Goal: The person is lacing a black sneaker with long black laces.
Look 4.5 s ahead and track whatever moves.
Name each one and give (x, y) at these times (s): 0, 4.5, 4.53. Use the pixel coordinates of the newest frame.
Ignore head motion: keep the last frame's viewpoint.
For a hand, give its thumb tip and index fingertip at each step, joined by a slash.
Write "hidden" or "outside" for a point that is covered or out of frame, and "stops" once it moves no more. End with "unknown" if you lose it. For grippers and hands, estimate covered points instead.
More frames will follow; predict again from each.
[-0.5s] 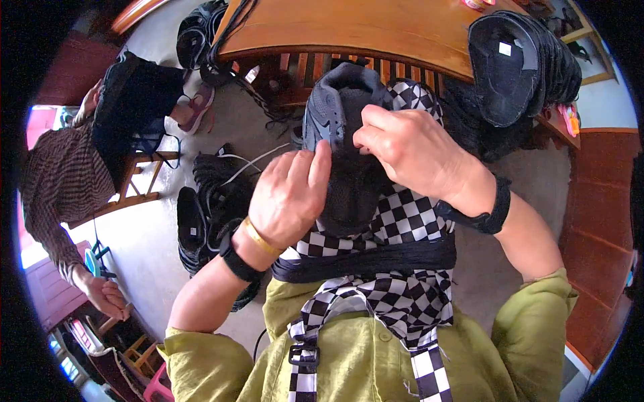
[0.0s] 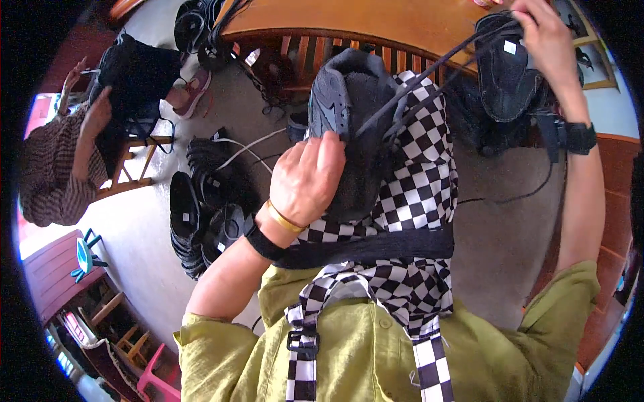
long black shoelace: (423, 78) (293, 110) (289, 116)
left hand: (333, 145)/(336, 136) (192, 116)/(197, 113) (183, 122)/(187, 121)
right hand: (527, 18)/(528, 17) (407, 138)/(403, 141) (405, 139)/(401, 142)

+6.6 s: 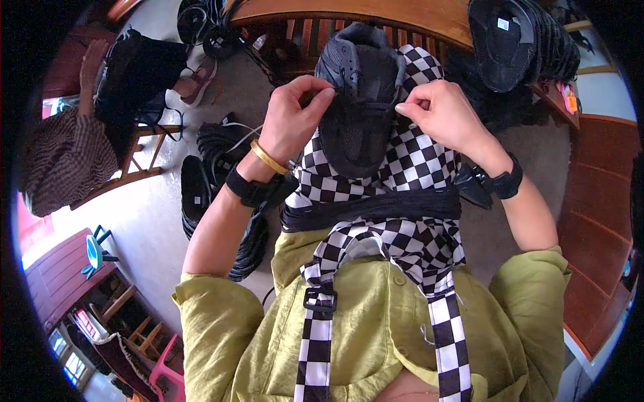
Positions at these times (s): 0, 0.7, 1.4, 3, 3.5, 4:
black sneaker: (359, 100) (356, 101) (349, 109) (369, 108) (363, 109) (358, 104)
long black shoelace: (364, 106) (365, 109) (361, 113) hidden (433, 72) (415, 61)
left hand: (334, 93)/(332, 92) (338, 99)/(333, 96) (336, 99)/(341, 82) (380, 133)/(360, 99) (400, 68)/(406, 56) (338, 60)/(344, 62)
right hand: (399, 110)/(409, 111) (399, 104)/(402, 94) (392, 106)/(394, 103) unknown

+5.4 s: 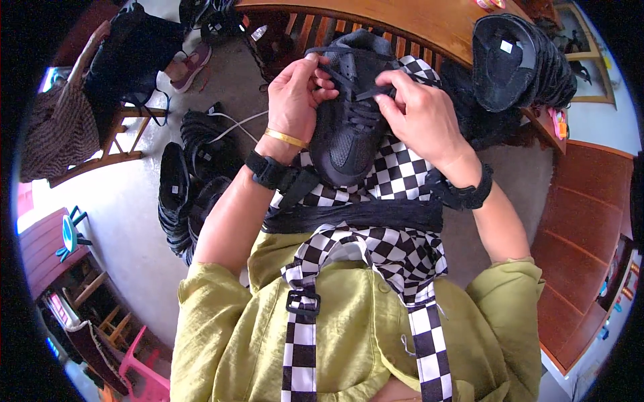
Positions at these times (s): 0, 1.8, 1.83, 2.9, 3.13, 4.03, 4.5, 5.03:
long black shoelace: (358, 96) (343, 92) (343, 92) (354, 103) (354, 103) (358, 103) (358, 106) (358, 112)
left hand: (308, 56)/(327, 59) (210, 58)/(213, 45) (204, 61)/(208, 48) (180, 143)/(179, 140) (165, 144)/(165, 143) (117, 152)/(118, 155) (231, 82)/(235, 70) (331, 98)/(329, 90)
right hand: (384, 96)/(384, 81) (491, 139)/(490, 136) (491, 134)/(491, 127) (506, 149)/(507, 139) (516, 168)/(518, 162) (548, 203)/(551, 197) (434, 116)/(432, 108) (402, 120)/(397, 113)

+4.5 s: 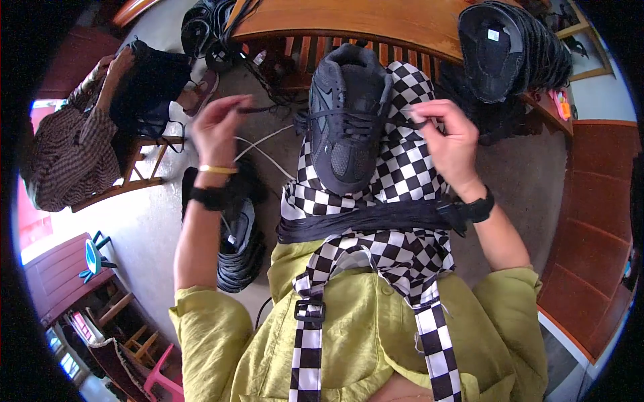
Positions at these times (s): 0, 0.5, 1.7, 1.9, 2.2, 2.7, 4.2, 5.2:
left hand: (238, 109)/(239, 98) (328, 115)/(325, 108) (316, 106)/(326, 103) (326, 108)/(320, 103) (339, 99)/(339, 94) (348, 91)/(347, 86) (344, 111)/(344, 106) (312, 99)/(312, 90)
right hand: (428, 117)/(423, 110) (396, 126)/(390, 120) (391, 110)/(387, 114) (382, 111)/(391, 109) (369, 83)/(368, 95) (383, 105)/(381, 106) (373, 112)/(367, 103) (448, 121)/(446, 113)

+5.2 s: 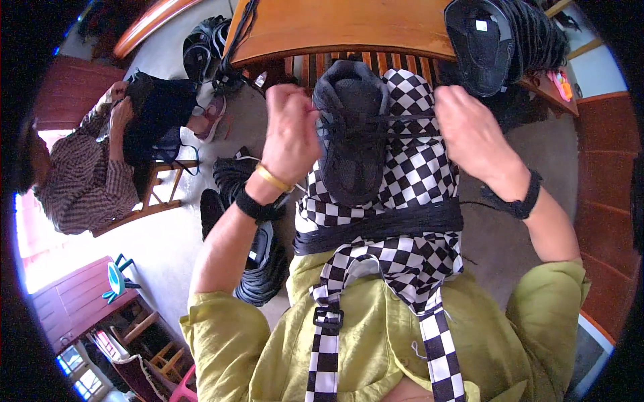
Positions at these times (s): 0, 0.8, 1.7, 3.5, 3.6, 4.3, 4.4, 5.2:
long black shoelace: (367, 126) (355, 131) (385, 113) (356, 131) (357, 132) (354, 132) (354, 132) (367, 127)
left hand: (314, 115)/(312, 107) (323, 143)/(322, 133) (330, 133)/(335, 119) (343, 125)/(343, 114) (341, 126)/(339, 117) (331, 123)/(333, 120) (333, 124)/(334, 120) (339, 122)/(334, 115)
right hand: (448, 120)/(445, 113) (390, 124)/(391, 119) (527, 100)/(525, 97) (381, 117)/(382, 114) (382, 116)/(384, 113) (373, 122)/(374, 116) (373, 121)/(375, 116) (407, 118)/(411, 125)

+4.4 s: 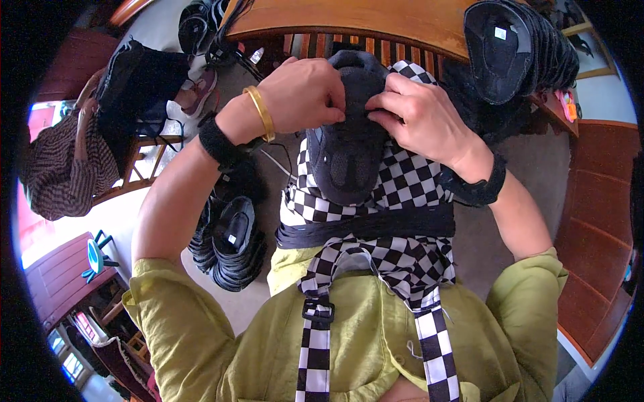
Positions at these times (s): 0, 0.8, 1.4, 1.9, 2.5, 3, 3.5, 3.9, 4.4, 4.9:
long black shoelace: (354, 123) (368, 119) (358, 115) (359, 113) (362, 116) (356, 117) stops
left hand: (331, 112)/(333, 107) (339, 109)/(334, 102) (302, 117)/(307, 100) (223, 129)/(224, 121) (188, 178)/(188, 177) (196, 148)/(194, 143) (319, 103)/(317, 94) (324, 110)/(324, 102) (333, 106)/(342, 101) (323, 106)/(333, 97)
right hand: (377, 114)/(380, 109) (413, 114)/(415, 122) (457, 134)/(460, 132) (518, 161)/(516, 152) (531, 186)/(530, 181) (511, 134)/(513, 131) (402, 113)/(400, 108) (398, 117)/(395, 112) (392, 115)/(390, 108) (399, 109)/(392, 104)

